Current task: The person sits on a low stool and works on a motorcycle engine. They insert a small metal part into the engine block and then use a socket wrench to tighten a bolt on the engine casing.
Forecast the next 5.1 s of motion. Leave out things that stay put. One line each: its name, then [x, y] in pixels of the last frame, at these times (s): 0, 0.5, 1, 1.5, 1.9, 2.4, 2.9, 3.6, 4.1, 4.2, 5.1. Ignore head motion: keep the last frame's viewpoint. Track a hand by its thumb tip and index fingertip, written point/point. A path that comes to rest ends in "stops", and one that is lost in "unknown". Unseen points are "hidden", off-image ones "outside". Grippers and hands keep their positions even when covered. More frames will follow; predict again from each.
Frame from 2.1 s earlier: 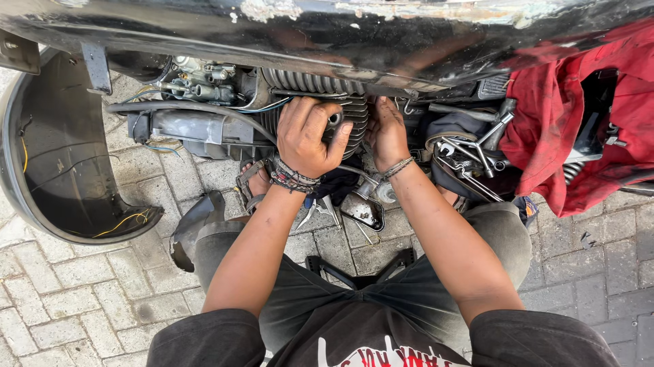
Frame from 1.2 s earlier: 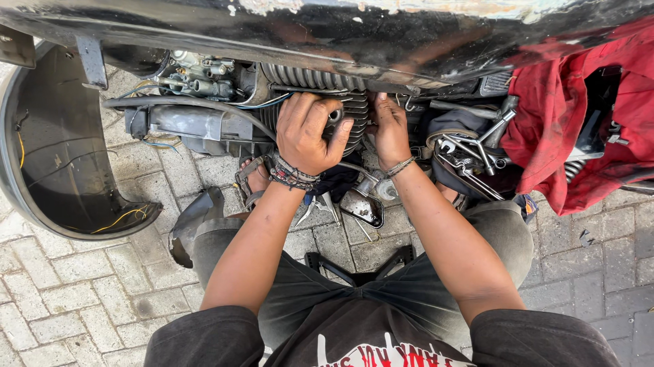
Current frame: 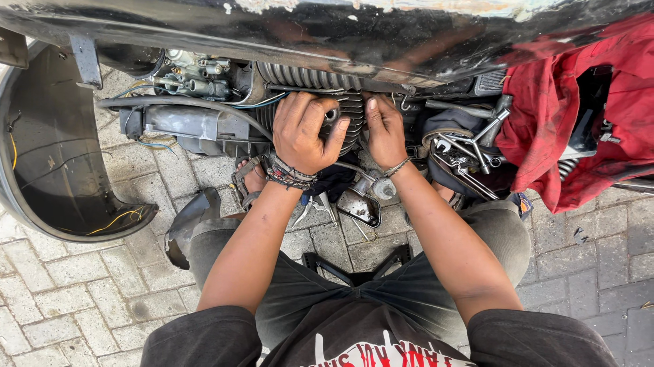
left hand: [349, 118]/[338, 107] [350, 120]/[339, 106] [348, 120]/[338, 107] [350, 124]/[338, 107] [350, 121]/[336, 109] [378, 159]/[363, 147] [380, 159]/[368, 145] [381, 223]/[390, 198] [405, 204]/[400, 210] [400, 198]/[397, 207] [398, 195]/[397, 207]
right hand: [372, 99]/[355, 95] [375, 99]/[360, 103] [371, 100]/[355, 94] [378, 100]/[357, 94] [411, 144]/[402, 137] [392, 138]/[395, 137] [388, 137]/[394, 136] [435, 307]/[420, 295] [408, 219]/[414, 201] [407, 211]/[412, 197] [402, 216]/[410, 201]

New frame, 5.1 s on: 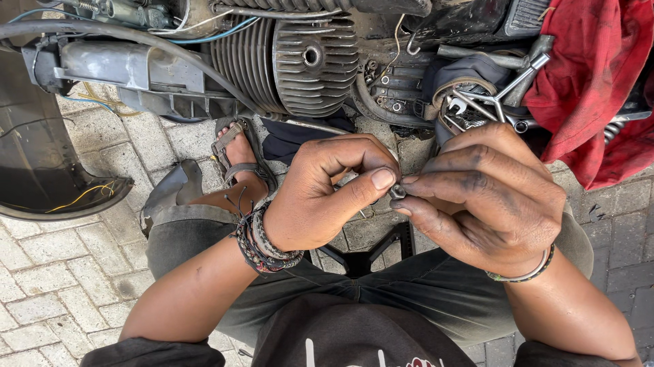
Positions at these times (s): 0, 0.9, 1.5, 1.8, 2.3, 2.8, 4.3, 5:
small metal hex nut: [398, 192] [396, 184] [369, 162] [360, 153] [347, 142] hidden hidden hidden
left hand: [392, 172]/[391, 188] [389, 166]/[392, 190] [408, 188]/[402, 198] [390, 182]/[373, 188] [354, 151]/[351, 131] [357, 173]/[331, 157] [346, 182]/[329, 159] [343, 182]/[328, 160]
right hand: [396, 202]/[408, 181] [403, 192]/[412, 182] [403, 187]/[408, 178] [411, 158]/[438, 165] [403, 107]/[407, 92] [398, 96]/[399, 97] [324, 85]/[326, 83] [327, 84]/[320, 76]

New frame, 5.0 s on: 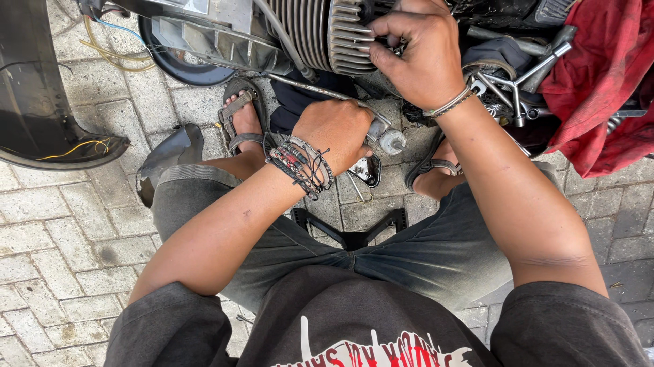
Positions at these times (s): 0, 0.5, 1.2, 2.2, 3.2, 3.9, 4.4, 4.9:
small metal hex nut: hidden hidden [417, 77] [374, 46] [370, 40] stops
left hand: [369, 152]/[357, 129] [409, 107]/[381, 110] [410, 73]/[408, 92] [338, 54]/[334, 15] [341, 56]/[338, 15] [349, 54]/[339, 14] stops
right hand: [373, 47]/[369, 38] [420, 81]/[422, 45] [417, 83]/[421, 72] [374, 48]/[380, 41] [372, 46]/[372, 31] stops

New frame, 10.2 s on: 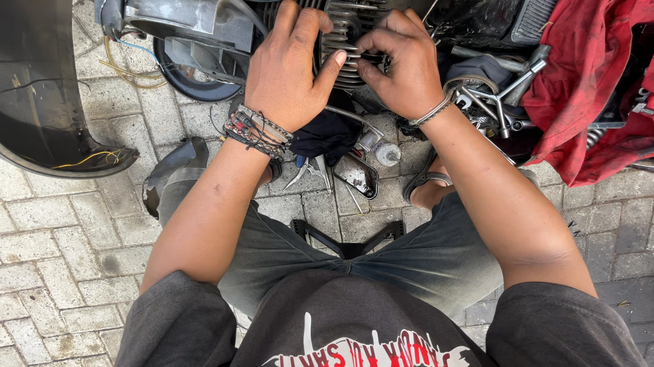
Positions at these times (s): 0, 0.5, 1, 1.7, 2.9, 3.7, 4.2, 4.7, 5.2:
left hand: [342, 56]/[324, 32] [342, 53]/[324, 32] [341, 53]/[324, 30] [341, 55]/[325, 30] [341, 56]/[325, 31] [343, 55]/[326, 31] [341, 48]/[325, 29] [390, 63]/[378, 51] [438, 130]/[436, 111]
right hand: [360, 60]/[359, 52] [358, 60]/[359, 53] [357, 58]/[359, 50] [358, 62]/[359, 52] [356, 61]/[359, 50] [355, 60]/[360, 51] [370, 58]/[370, 39] [508, 101]/[509, 94] [497, 125]/[494, 109]

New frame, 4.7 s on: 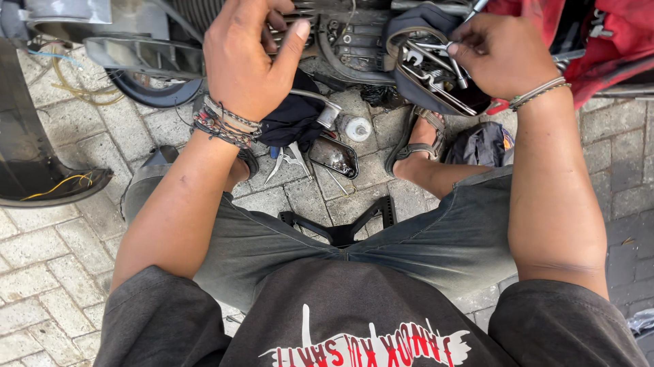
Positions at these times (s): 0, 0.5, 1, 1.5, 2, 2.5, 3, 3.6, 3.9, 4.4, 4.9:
Y-shaped chrome socket wrench: [452, 45] [448, 51] [443, 52] [465, 37] [388, 28] [330, 26] [323, 27] [320, 26] [325, 29] stops
left hand: [301, 23]/[286, 13] [378, 91]/[373, 70] [368, 114]/[364, 92] [367, 118]/[358, 96] [340, 104]/[326, 79] [333, 115]/[321, 87] stops
right hand: [456, 49]/[456, 42] [452, 77]/[447, 62] [437, 75]/[430, 62] [464, 28]/[483, 21] [373, 34]/[362, 27] [333, 28]/[306, 18] [322, 33]/[298, 21] [315, 29]/[305, 24] [321, 43]/[300, 44] [316, 39]/[303, 20] [328, 39]/[300, 44]

